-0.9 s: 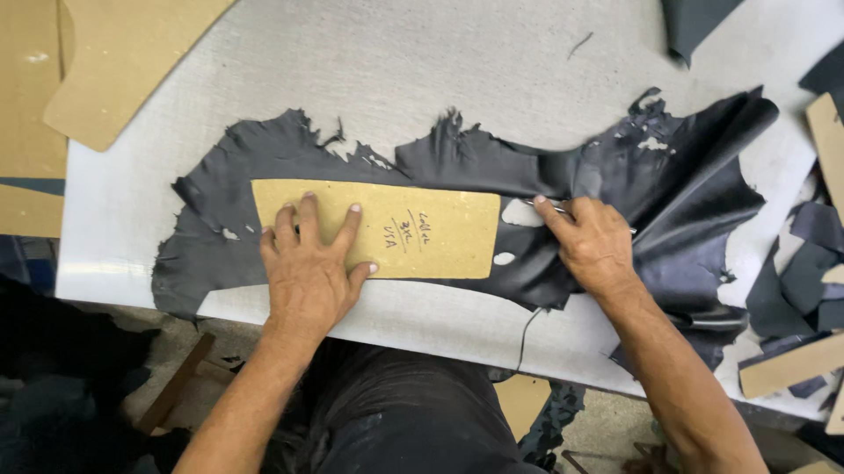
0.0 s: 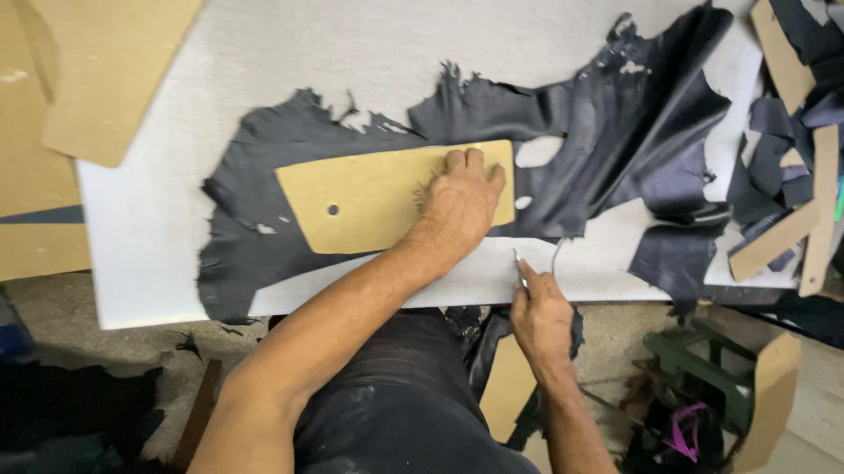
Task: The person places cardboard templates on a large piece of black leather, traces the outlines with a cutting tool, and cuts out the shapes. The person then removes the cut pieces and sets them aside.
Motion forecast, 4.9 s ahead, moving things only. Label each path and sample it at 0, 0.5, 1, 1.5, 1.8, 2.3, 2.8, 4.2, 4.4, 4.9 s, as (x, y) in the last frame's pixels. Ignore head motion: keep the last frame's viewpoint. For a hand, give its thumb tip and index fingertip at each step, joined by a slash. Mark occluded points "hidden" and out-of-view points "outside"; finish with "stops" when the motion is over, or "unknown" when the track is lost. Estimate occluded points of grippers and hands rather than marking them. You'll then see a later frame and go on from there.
cardboard template with handwriting: (393, 199) (393, 199) (393, 199) (393, 199) (393, 199) (393, 199) (413, 284) hidden hidden hidden
small metal cutting knife: (521, 273) (322, 211) (360, 289) (364, 258) (482, 234) (516, 207) (516, 190) (539, 264) (572, 249) (519, 207)
large black leather hide: (600, 145) (600, 145) (600, 145) (600, 145) (600, 145) (600, 145) (600, 145) (600, 145) (598, 140) (554, 92)
left hand: (480, 199)/(490, 174) (398, 169)/(381, 157) (387, 177)/(409, 163) (348, 208)/(402, 162) (307, 207)/(381, 172) (352, 234)/(330, 158) (338, 273)/(340, 271) (332, 69)/(307, 12) (383, 159)/(346, 138) (239, 55)/(202, 73)
right hand: (519, 286)/(521, 261) (313, 206)/(311, 188) (372, 303)/(363, 282) (385, 271)/(365, 250) (501, 237)/(479, 220) (515, 210)/(521, 193) (507, 188)/(512, 183) (531, 264)/(536, 255) (557, 249)/(569, 245) (518, 196)/(518, 205)

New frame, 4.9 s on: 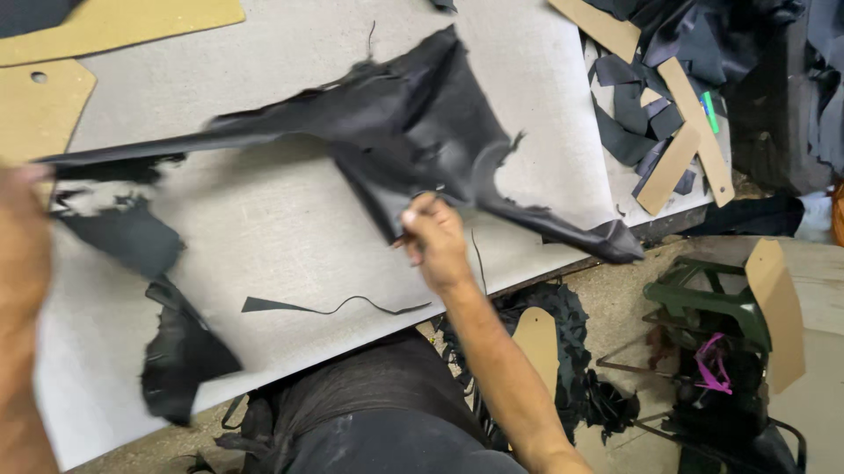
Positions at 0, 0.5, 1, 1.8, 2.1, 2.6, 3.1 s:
small metal cutting knife: (411, 226) (393, 303) (415, 313) (597, 207) (436, 220) (427, 167) (503, 167)
large black leather hide: (389, 125) (189, 277) (212, 269) (379, 264) (230, 264) (222, 265) (207, 290)
right hand: (407, 218)/(410, 225) (384, 314)/(386, 296) (402, 318)/(416, 316) (587, 213)/(590, 214) (441, 217)/(440, 199) (425, 188)/(442, 194) (483, 175)/(500, 169)

